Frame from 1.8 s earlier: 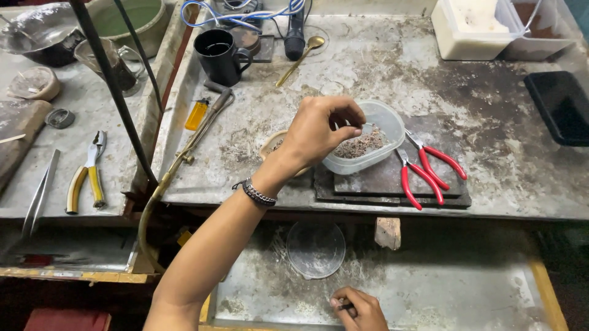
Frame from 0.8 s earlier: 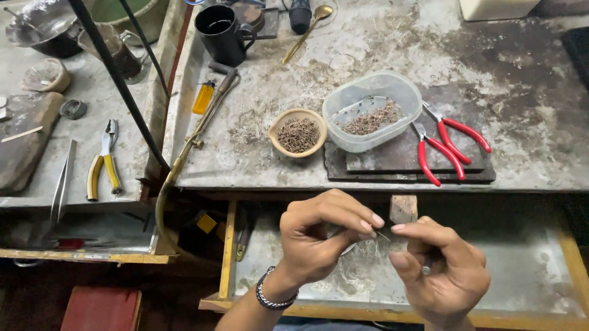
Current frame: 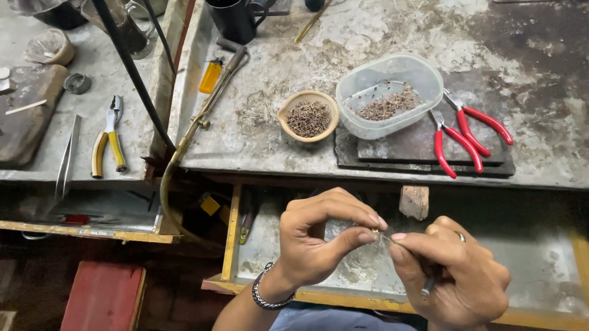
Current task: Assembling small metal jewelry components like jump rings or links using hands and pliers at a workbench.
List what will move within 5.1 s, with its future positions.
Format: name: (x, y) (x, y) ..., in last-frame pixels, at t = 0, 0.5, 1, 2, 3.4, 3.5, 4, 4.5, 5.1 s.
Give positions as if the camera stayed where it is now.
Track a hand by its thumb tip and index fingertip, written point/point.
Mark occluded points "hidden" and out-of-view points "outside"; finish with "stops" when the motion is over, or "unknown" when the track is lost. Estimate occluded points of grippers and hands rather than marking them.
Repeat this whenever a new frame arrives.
small dark metal rod tool: (428, 286) (413, 279) (417, 274) (432, 279) (430, 274) (429, 276) (411, 286) (379, 238) (377, 246)
tiny metal jewelry piece with wire ends: (378, 233) (381, 234) (382, 233) (378, 239) (371, 227) (371, 227) (367, 229) (371, 238) (368, 244)
left hand: (379, 235)/(375, 225) (380, 235)/(376, 228) (380, 236)/(376, 231) (379, 246)/(370, 237) (348, 231)/(366, 232) (346, 234)/(368, 233) (350, 232)/(358, 231) (361, 233)/(362, 238) (364, 242)/(360, 239)
right hand: (393, 240)/(402, 235) (386, 238)/(390, 227) (387, 231)/(386, 226) (392, 245)/(395, 230) (397, 236)/(398, 244) (396, 238)/(398, 246) (376, 250)/(379, 252) (389, 244)/(394, 230) (381, 251)/(389, 246)

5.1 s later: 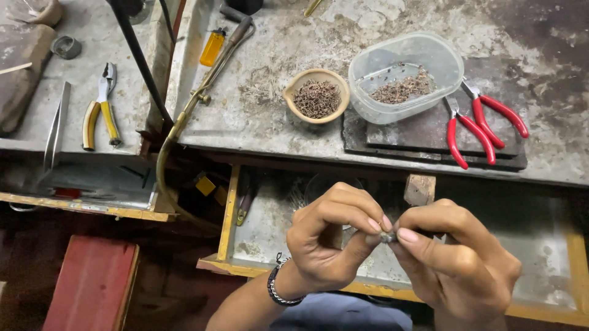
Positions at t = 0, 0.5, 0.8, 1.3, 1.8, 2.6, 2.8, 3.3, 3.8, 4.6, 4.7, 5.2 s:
small dark metal rod tool: (390, 237) (388, 237) (389, 236) (388, 232) (390, 241) (400, 271) (403, 273) (435, 269) (431, 246) (374, 262) stops
tiny metal jewelry piece with wire ends: (384, 235) (377, 236) (381, 234) (379, 231) (379, 244) (388, 271) (389, 271) (392, 253) (377, 210) hidden hidden hidden
left hand: (381, 232)/(375, 230) (374, 231)/(368, 230) (377, 225)/(372, 232) (375, 228)/(367, 228) (372, 246)/(367, 241) (350, 282)/(383, 274) (357, 278)/(381, 271) (362, 263)/(375, 251) (367, 209)/(362, 201) (328, 81)/(326, 76) (350, 75)/(345, 72) (389, 107)/(412, 93)
right hand: (394, 242)/(404, 238) (385, 242)/(403, 243) (387, 244)/(405, 243) (395, 238)/(409, 236) (394, 237)/(408, 249) (413, 275)/(413, 268) (403, 273)/(419, 268) (409, 259)/(409, 238) (402, 232)/(404, 218) (363, 261)/(363, 264) stops

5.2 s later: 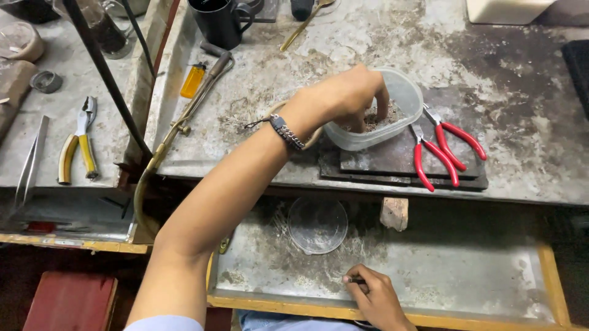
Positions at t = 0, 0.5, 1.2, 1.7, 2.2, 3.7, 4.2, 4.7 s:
small dark metal rod tool: (357, 280) (357, 278) (358, 279) (357, 279) (357, 278) hidden (365, 260) (369, 279)
tiny metal jewelry piece with wire ends: hidden hidden hidden hidden (383, 101) (336, 222) (326, 228) (329, 237)
left hand: (357, 133)/(377, 120) (367, 111)/(375, 108) (377, 116)/(373, 113) (374, 108)/(378, 106) (377, 101)/(383, 101) (323, 221)/(329, 216) (305, 232)/(315, 228) (307, 235)/(318, 234)
right hand: (346, 280)/(347, 284) (345, 278)/(347, 283) (345, 278)/(347, 283) (345, 278)/(347, 284) (345, 277)/(347, 283) (348, 226)/(355, 218) (337, 230)/(344, 231) (336, 239)/(346, 241)

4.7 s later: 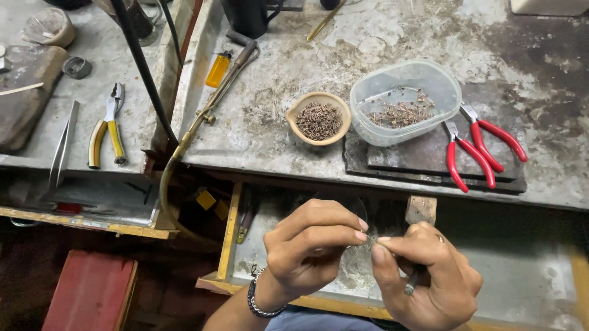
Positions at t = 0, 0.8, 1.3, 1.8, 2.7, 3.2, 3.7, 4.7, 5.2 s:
small dark metal rod tool: (411, 283) (380, 257) (372, 264) (379, 271) (376, 268) (378, 274) (380, 282) (379, 277) (421, 279)
tiny metal jewelry piece with wire ends: (371, 238) (371, 260) (365, 264) (368, 273) (366, 269) (357, 279) (350, 287) (367, 274) (370, 257)
left hand: (350, 234)/(362, 235) (367, 248)/(357, 259) (363, 255)/(356, 262) (362, 263)/(357, 270) (360, 256)/(354, 268) (349, 273)/(345, 279) (349, 280)/(334, 288) (350, 265)/(345, 277) (353, 264)/(352, 259)
right hand: (376, 240)/(385, 242) (390, 267)/(402, 256) (371, 272)/(384, 271) (368, 281)/(394, 281) (377, 276)/(394, 272) (378, 286)/(387, 285) (370, 280)/(387, 287) (379, 273)/(393, 266) (383, 259)/(386, 248)

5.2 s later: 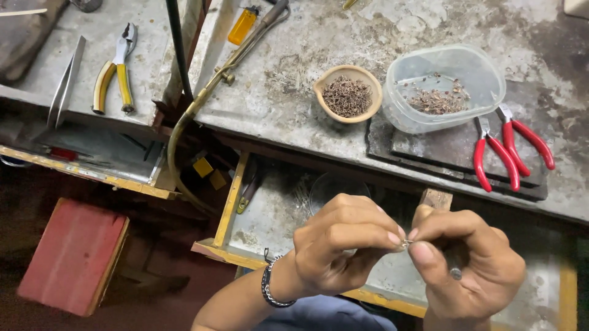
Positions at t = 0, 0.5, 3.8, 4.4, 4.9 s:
small dark metal rod tool: (455, 271) (466, 258) hidden hidden hidden
left hand: (394, 247)/(394, 241) (385, 241)/(379, 238) (441, 77)/(439, 68) (431, 111)/(436, 99) (473, 84)/(460, 88)
right hand: (417, 247)/(416, 235) (431, 236)/(420, 228) unknown

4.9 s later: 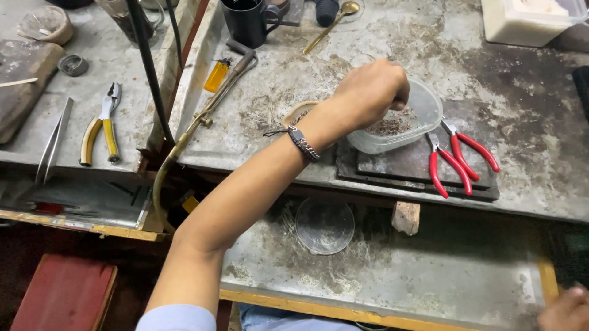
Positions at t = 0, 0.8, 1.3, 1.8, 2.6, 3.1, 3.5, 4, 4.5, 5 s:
tiny metal jewelry piece: hidden (341, 194) (327, 242) (336, 244) (336, 245) (334, 244) (335, 247) (337, 254) (337, 253) (341, 248)
left hand: (409, 105)/(399, 110) (342, 200)/(336, 191) (328, 245)/(327, 239) (335, 249)/(338, 243) (335, 250)/(337, 244) (334, 247)/(335, 242) (336, 251)/(338, 246) (336, 256)/(337, 250) (336, 255)/(337, 251) (342, 250)/(342, 247)
right hand: (565, 289)/(578, 291) (566, 280)/(555, 282) (548, 274)/(554, 293) (567, 282)/(553, 284) (566, 276)/(555, 278) (570, 280)/(557, 283) (571, 283)/(561, 284) (571, 285)/(563, 289) (571, 287)/(562, 287) (571, 279)/(563, 287)

